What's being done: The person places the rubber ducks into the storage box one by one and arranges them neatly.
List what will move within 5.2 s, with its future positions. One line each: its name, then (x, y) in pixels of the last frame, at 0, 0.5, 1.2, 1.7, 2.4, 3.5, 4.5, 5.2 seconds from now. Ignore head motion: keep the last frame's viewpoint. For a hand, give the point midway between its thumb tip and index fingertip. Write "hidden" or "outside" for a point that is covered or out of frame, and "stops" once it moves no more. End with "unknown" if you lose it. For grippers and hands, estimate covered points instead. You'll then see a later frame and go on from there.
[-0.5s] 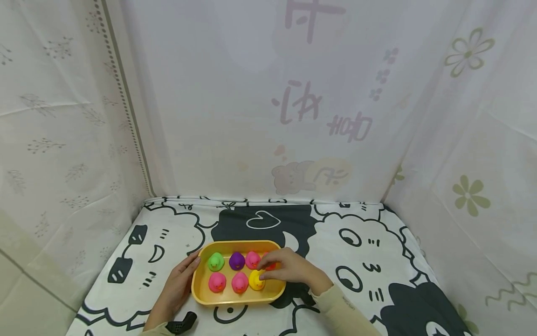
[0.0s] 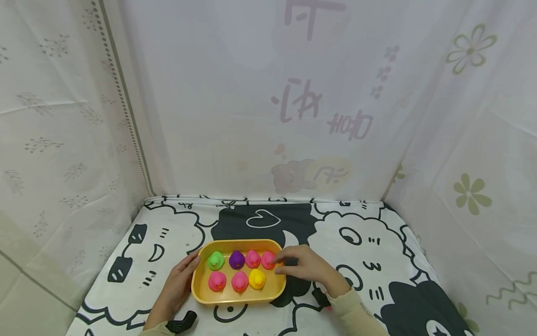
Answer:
pink rubber duck: hidden (333, 299) (332, 299) (333, 301) (332, 301) (323, 291) (291, 266) (273, 276)
right hand: (269, 270) (301, 272) (323, 296) (329, 302) (325, 303) (317, 290) (286, 267) (263, 276)

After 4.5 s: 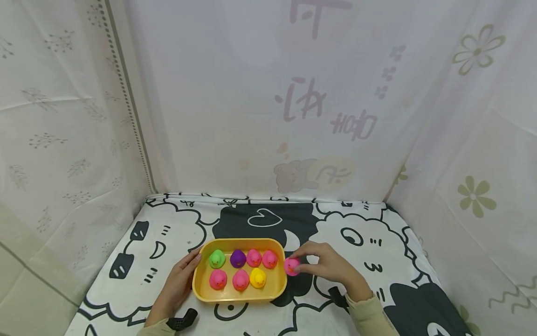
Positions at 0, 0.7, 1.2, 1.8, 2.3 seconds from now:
pink rubber duck: (292, 266) (274, 276) stops
right hand: (287, 267) (264, 275) (264, 280) stops

